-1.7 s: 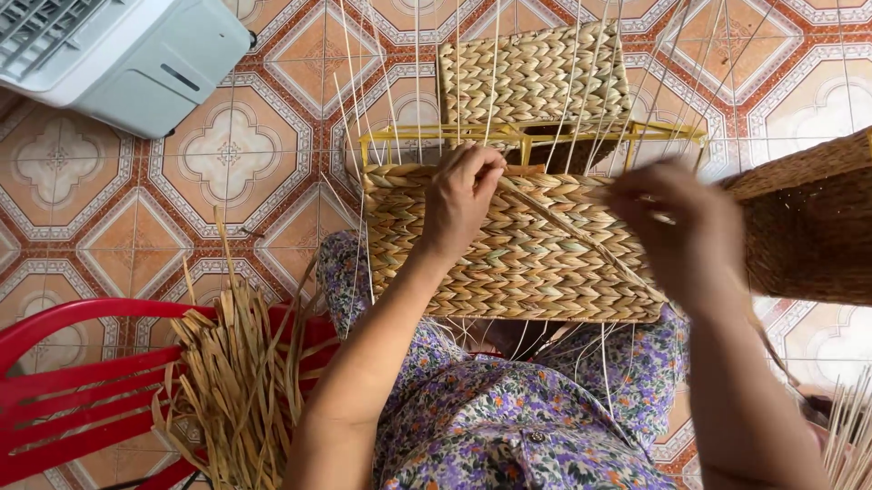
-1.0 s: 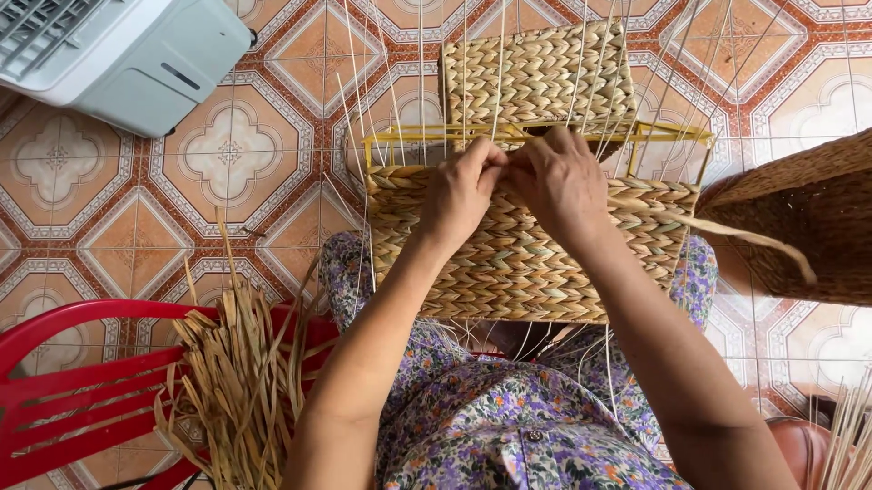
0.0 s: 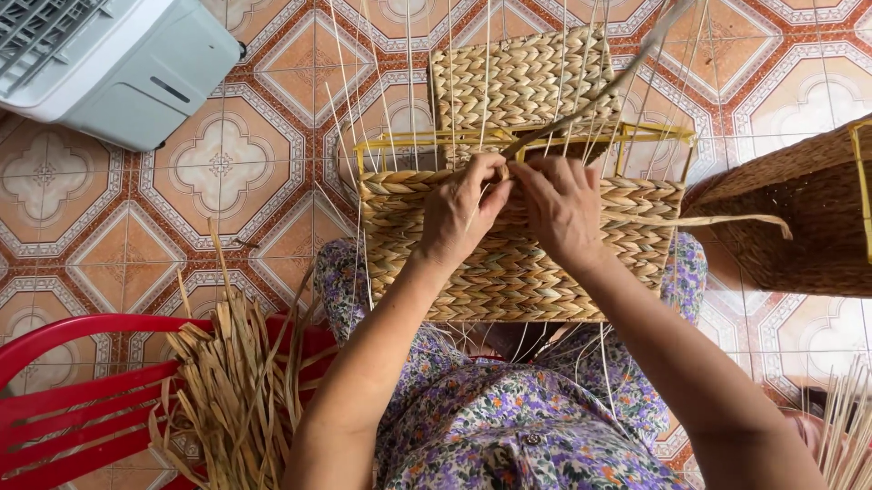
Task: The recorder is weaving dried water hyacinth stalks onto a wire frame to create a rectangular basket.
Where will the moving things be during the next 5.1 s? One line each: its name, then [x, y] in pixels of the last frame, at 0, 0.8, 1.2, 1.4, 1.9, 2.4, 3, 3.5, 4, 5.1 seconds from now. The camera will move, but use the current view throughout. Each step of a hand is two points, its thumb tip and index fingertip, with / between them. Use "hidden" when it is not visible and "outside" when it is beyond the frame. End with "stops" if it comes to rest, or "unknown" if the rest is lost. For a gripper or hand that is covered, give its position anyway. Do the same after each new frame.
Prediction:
dried water hyacinth stalk: [606, 88] [455, 115] [479, 138] [480, 138] [568, 176] [661, 178] [625, 183] [606, 228] [589, 271] [623, 151]
dried water hyacinth stalk: [688, 220] [688, 220] [688, 220] [688, 220] [688, 220] [688, 220] [787, 235] [626, 128] [688, 188] hidden
left hand: [511, 184]/[497, 167] [511, 164]/[511, 173] [517, 164]/[515, 162] [510, 166]/[510, 163] [483, 187]/[510, 160] [505, 175]/[538, 162] [524, 179]/[538, 172] [533, 171]/[530, 159] [536, 164]/[537, 166] [553, 167]/[551, 163]
right hand: [525, 182]/[515, 161] [534, 161]/[547, 147] [582, 158]/[592, 147] [549, 164]/[556, 152] [626, 170]/[626, 170] [726, 183]/[719, 178] [705, 201]/[722, 198] [566, 162]/[561, 161] [598, 179]/[583, 172] [588, 165]/[582, 147]

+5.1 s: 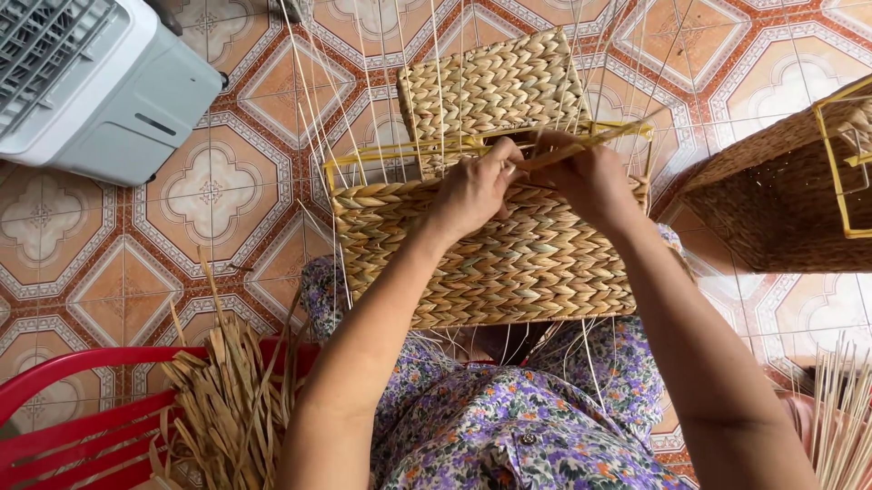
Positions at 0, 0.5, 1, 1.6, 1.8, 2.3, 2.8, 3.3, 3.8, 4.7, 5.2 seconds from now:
dried water hyacinth stalk: [579, 146] [569, 164] [560, 181] [557, 188] [551, 188] [584, 227] [576, 235] [579, 228] [616, 124] [605, 130] [592, 182]
dried water hyacinth stalk: hidden [583, 215] [594, 222] [608, 216] [655, 163] [661, 97] [619, 176] [602, 184] hidden hidden [619, 221]
left hand: [515, 168]/[513, 164] [510, 155]/[516, 161] [521, 153]/[522, 165] [539, 195]/[537, 154] [539, 170]/[526, 172] [525, 169]/[532, 162] [549, 177]/[552, 171] [541, 167]/[534, 150] [544, 167]/[540, 167] [552, 166]/[551, 164] [561, 162]/[565, 165]
right hand: [546, 163]/[540, 146] [564, 160]/[552, 151] [569, 188]/[584, 183] [593, 200]/[590, 199] [568, 175]/[571, 168] [611, 134]/[598, 140] [596, 182]/[617, 175] [566, 222]/[572, 214] [572, 180]/[573, 168] [602, 163]/[593, 165] [610, 185]/[633, 189]

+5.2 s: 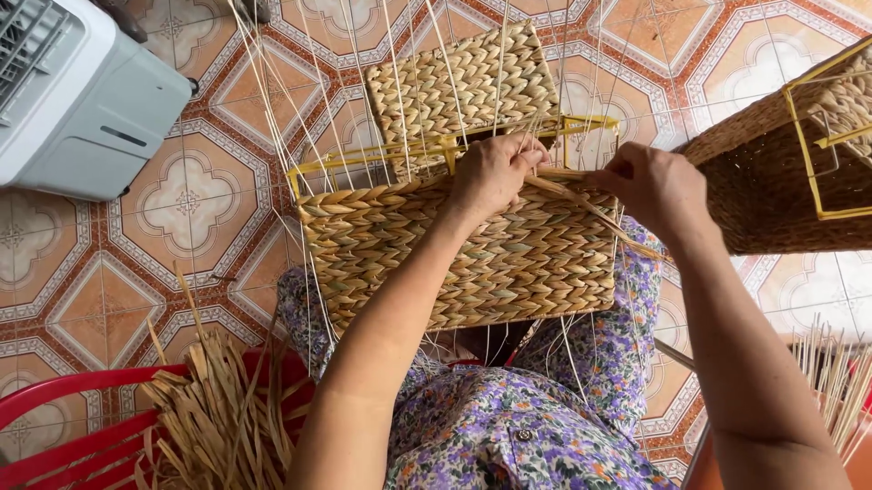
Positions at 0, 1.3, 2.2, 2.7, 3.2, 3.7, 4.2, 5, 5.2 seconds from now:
partly woven basket on yellow wire frame: [456, 248] [451, 227] [457, 235] [440, 252] stops
dried water hyacinth stalk: [572, 176] hidden [571, 181] [571, 181] [588, 190] hidden hidden hidden hidden
dried water hyacinth stalk: [599, 215] [571, 218] [571, 218] [571, 218] [615, 242] hidden hidden hidden hidden
long dried water hyacinth stalk: hidden [208, 355] [171, 343] [563, 296] [609, 255] [653, 216] [655, 202] [622, 133] [586, 90]
left hand: [541, 157]/[545, 160] [253, 379]/[245, 378] [182, 383]/[193, 369] [468, 343]/[474, 342] [515, 189]/[507, 170] [514, 192]/[509, 186] [514, 203]/[512, 200] [532, 170]/[525, 174] [527, 181]/[525, 175]
right hand: [591, 178]/[613, 182] [474, 300]/[470, 288] [471, 309]/[467, 295] [621, 286]/[610, 271] unknown

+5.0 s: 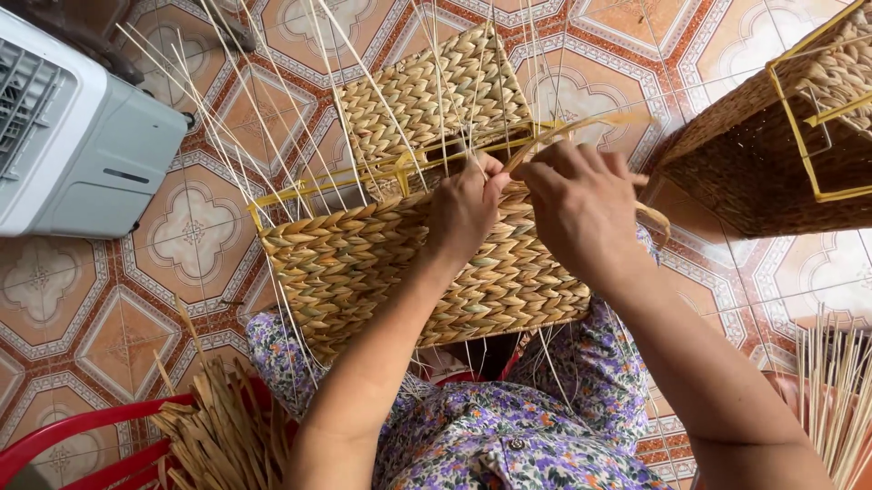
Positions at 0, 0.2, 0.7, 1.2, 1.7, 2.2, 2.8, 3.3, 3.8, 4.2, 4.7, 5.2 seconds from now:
long dried water hyacinth stalk: [586, 122] [546, 82] [615, 136] [639, 134] [619, 172] [646, 161] [580, 220] [576, 216] [579, 216] [652, 101] [651, 110] [656, 143]
left hand: [503, 169]/[497, 173] [498, 181]/[495, 174] [509, 172]/[504, 168] [515, 165]/[518, 170] [515, 183]/[514, 149] [521, 174]/[515, 167] [524, 168]/[520, 166] [536, 161]/[540, 163] [527, 170]/[530, 156] [544, 165]/[537, 161] [539, 171]/[542, 160] [559, 174]/[558, 168]
right hand: [529, 172]/[525, 165] [517, 163]/[520, 160] [593, 153]/[564, 161] [578, 177]/[589, 172] [575, 207]/[582, 201] [552, 166]/[549, 165] [592, 159]/[574, 160] [605, 175]/[607, 177] [580, 222]/[592, 210] [586, 161]/[585, 158] [634, 129]/[616, 135] [585, 178]/[600, 163]

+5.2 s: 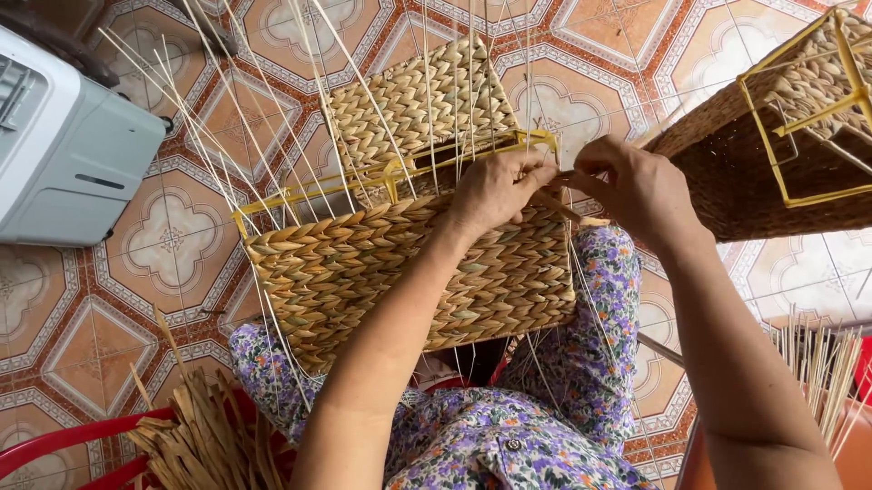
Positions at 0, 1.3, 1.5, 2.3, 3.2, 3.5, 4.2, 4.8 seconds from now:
partly woven basket on yellow wire frame: [411, 267] [412, 270] [413, 270] [411, 264] [416, 262] [416, 263] [408, 261] [393, 245]
long dried water hyacinth stalk: [640, 147] [502, 98] [503, 98] [520, 133] [594, 145] [616, 152] [712, 106] [740, 117]
bundle of thin pale sticks: [815, 374] [815, 374] [815, 374] [815, 374] [815, 374] [815, 374] [815, 374] [822, 394]
left hand: [548, 177]/[547, 171] [552, 179]/[541, 172] [548, 170]/[542, 168] [258, 286]/[251, 277] [282, 291]/[292, 297] [282, 290]/[292, 299] [279, 289]/[287, 299] [269, 295]/[252, 280]
right hand: [573, 181]/[588, 166] [567, 153]/[557, 143] [564, 151]/[557, 135] [602, 140]/[590, 145] [640, 143]/[629, 146] [660, 121]/[649, 123] [792, 73]/[793, 63] [858, 401]/[850, 399]

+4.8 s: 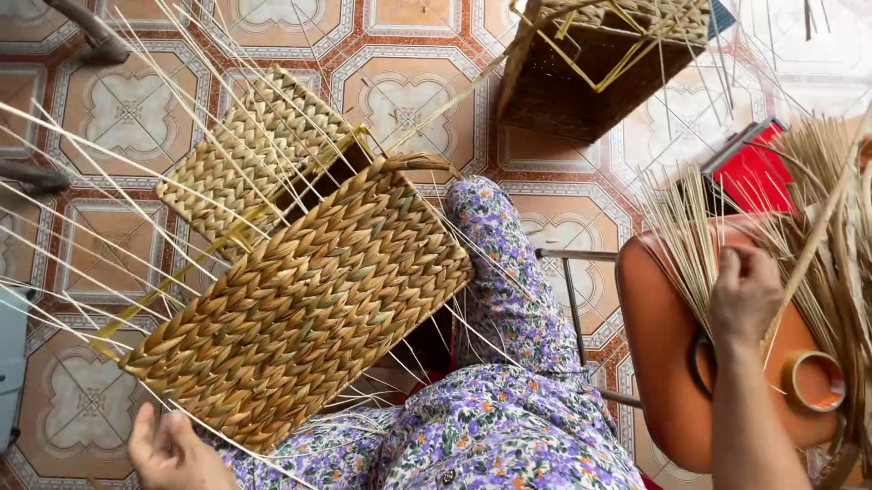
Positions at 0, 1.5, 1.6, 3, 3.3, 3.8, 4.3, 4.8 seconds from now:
bundle of thin pale sticks: [692, 259] [655, 260] [655, 257] [638, 297] [633, 294] [628, 294] [622, 282] [637, 296]
single thin pale stick: hidden hidden hidden hidden [612, 270] [601, 266] [573, 233] [353, 239]
left hand: [183, 411]/[158, 405] [322, 325]/[328, 316] [327, 324]/[333, 315] [589, 230]/[580, 232] [585, 238]/[578, 240] [566, 230]/[564, 233] [507, 177]/[513, 185] [131, 247]/[158, 232]
right hand: [728, 248]/[723, 249] [626, 191]/[638, 185] [624, 197]/[638, 194] [603, 247]/[606, 232] [596, 254]/[600, 240] [603, 251]/[598, 246] [604, 262]/[604, 251] [633, 266]/[634, 256]

